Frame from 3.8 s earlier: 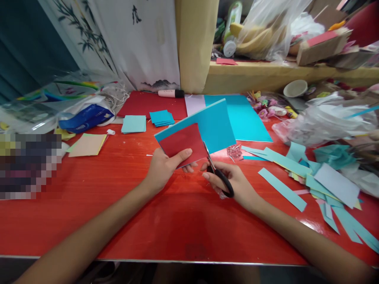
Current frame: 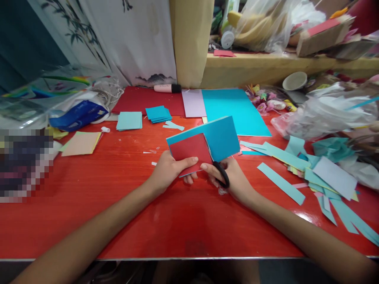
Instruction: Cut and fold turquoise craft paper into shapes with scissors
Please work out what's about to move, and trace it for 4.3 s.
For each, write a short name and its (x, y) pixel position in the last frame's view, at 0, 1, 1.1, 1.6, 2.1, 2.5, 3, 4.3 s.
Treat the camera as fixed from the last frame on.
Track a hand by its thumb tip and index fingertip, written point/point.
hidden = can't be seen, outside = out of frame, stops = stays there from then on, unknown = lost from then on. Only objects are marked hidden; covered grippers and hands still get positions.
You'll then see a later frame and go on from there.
black-handled scissors: (217, 166) (219, 163) (219, 163) (220, 163) (224, 156) (218, 160) (228, 153) (218, 167)
stack of turquoise paper with red square template: (198, 148) (195, 156) (195, 156) (197, 158) (190, 159) (194, 169) (199, 159) (182, 139)
bright turquoise paper offcut: hidden hidden hidden (230, 147) (214, 130) stops
left hand: (200, 157)/(197, 169) (204, 165)/(202, 174) (204, 165)/(202, 175) (206, 167)/(202, 175) (195, 169)/(194, 173) (195, 177)/(191, 180) (198, 160)/(200, 152) (190, 145)/(187, 144)
right hand: (200, 166)/(216, 181) (205, 161)/(214, 172) (204, 162)/(216, 172) (206, 160)/(218, 173) (220, 143)/(220, 162) (205, 170)/(206, 160) (211, 159)/(214, 150) (204, 171)/(203, 169)

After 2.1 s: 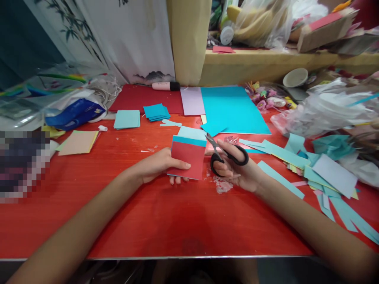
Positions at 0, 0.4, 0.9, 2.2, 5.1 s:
black-handled scissors: (221, 154) (215, 158) (225, 151) (215, 165) (236, 207)
stack of turquoise paper with red square template: (188, 157) (192, 168) (196, 158) (179, 137) hidden
left hand: (192, 168)/(191, 171) (192, 176)/(188, 179) (195, 159)/(198, 150) (187, 143)/(184, 143) unknown
right hand: (218, 141)/(218, 160) (202, 169)/(204, 158) (208, 158)/(212, 148) (201, 170)/(200, 168) (195, 155)/(183, 138)

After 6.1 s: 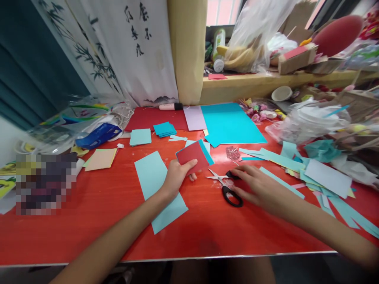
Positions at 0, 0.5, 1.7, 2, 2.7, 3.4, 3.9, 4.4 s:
black-handled scissors: (226, 186) (225, 173) (225, 177) (226, 177) (225, 179) stops
stack of turquoise paper with red square template: (195, 157) (190, 154) (193, 154) (194, 154) (195, 156) (198, 160) (199, 162) (202, 164)
left hand: (198, 160)/(197, 175) (192, 156)/(193, 168) (195, 158)/(193, 172) (197, 157)/(199, 164) (199, 159)/(200, 167) (203, 162)/(205, 175) (204, 164)/(207, 179) (207, 166)/(209, 177)
right hand: (233, 188)/(230, 176) (228, 176)/(225, 174) (215, 181)/(209, 178) (212, 183)/(213, 182) (211, 184)/(213, 183) (211, 184)/(216, 185) (210, 183)/(222, 188) (211, 183)/(221, 188)

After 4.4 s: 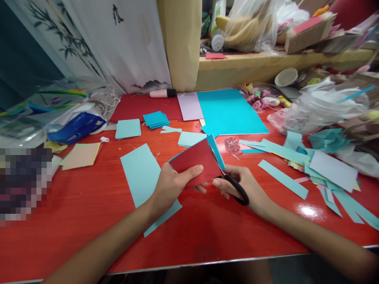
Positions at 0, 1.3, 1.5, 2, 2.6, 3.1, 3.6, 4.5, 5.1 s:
black-handled scissors: (228, 178) (228, 177) (230, 176) (228, 178) (221, 162) (213, 178) stops
stack of turquoise paper with red square template: (197, 161) (200, 166) (202, 170) (200, 169) (173, 146) (198, 165) (199, 165) (173, 170) (174, 170)
bright turquoise paper offcut: (212, 130) (212, 130) (212, 130) (212, 130) (212, 130) (212, 130) (212, 130) (206, 132) (187, 142)
left hand: (203, 164)/(206, 177) (210, 173)/(212, 184) (212, 175)/(214, 188) (208, 172)/(209, 182) (182, 147)/(183, 153) (206, 171)/(202, 185) (196, 157)/(197, 158) (176, 163)/(173, 164) (175, 163)/(173, 164)
right hand: (208, 183)/(219, 187) (208, 179)/(224, 188) (210, 178)/(221, 187) (208, 175)/(219, 186) (223, 168)/(218, 153) (221, 165)/(216, 159) (221, 160)/(218, 161) (212, 132)/(210, 135) (172, 131)/(175, 125)

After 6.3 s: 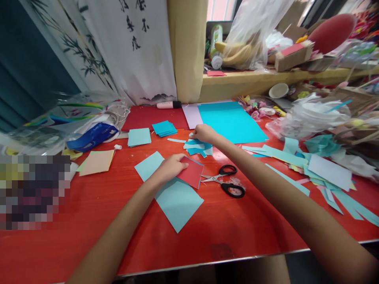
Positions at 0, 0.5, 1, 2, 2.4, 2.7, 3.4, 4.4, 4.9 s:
bright turquoise paper offcut: (197, 148) (197, 148) (197, 148) (197, 148) (197, 148) (197, 148) (197, 148) (196, 149) (219, 142)
pale turquoise paper offcut: (205, 151) (205, 151) (205, 151) (205, 151) (205, 151) (205, 151) (205, 151) (203, 154) (226, 152)
small pale turquoise paper strip: (193, 136) (188, 126) (196, 143) hidden hidden hidden hidden hidden hidden
thin pale turquoise paper strip: (176, 140) (176, 140) (176, 141) (196, 137) (194, 139) (194, 138) hidden hidden hidden
narrow bright turquoise paper strip: (204, 155) (204, 155) (204, 155) (204, 155) (204, 155) (204, 155) (204, 155) (200, 158) (219, 156)
right hand: (191, 138)/(195, 136) (188, 127)/(190, 128) (184, 142)/(187, 139) (190, 138)/(191, 137) (189, 138)/(191, 138) (189, 133)/(191, 135) (187, 139)/(188, 140) (195, 153)/(194, 142) (214, 147)/(217, 141)

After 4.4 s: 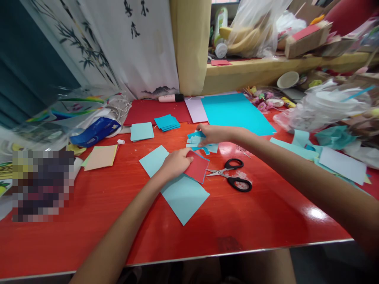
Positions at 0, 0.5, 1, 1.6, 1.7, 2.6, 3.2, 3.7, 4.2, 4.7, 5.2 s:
stack of turquoise paper with red square template: (196, 166) (196, 167) (196, 166) (196, 166) (196, 166) (197, 167) (196, 166) (199, 158) (201, 152) (204, 147) (207, 150)
bright turquoise paper offcut: (201, 142) (226, 134) (320, 151) hidden hidden hidden (336, 155) stops
pale turquoise paper offcut: (209, 147) (233, 144) hidden hidden hidden hidden hidden hidden hidden hidden hidden
narrow bright turquoise paper strip: (206, 151) (226, 148) hidden hidden hidden hidden hidden hidden hidden hidden hidden
long pale turquoise paper strips: (267, 143) (267, 143) (267, 143) (263, 142) (262, 142) (266, 148) (269, 152) (288, 146) stops
left hand: (192, 157)/(193, 157) (192, 157)/(193, 159) (193, 157)/(192, 159) (193, 157)/(193, 158) (193, 157)/(192, 159) (193, 157)/(192, 160) (194, 157)/(193, 160) (198, 150)/(198, 151) (198, 146)/(196, 146) (193, 146)/(191, 140) (195, 143)/(193, 136)
right hand: (200, 147)/(198, 135) (220, 140)/(224, 133) (305, 155)/(322, 143) (248, 134)/(244, 126) (247, 132)/(246, 128) unknown

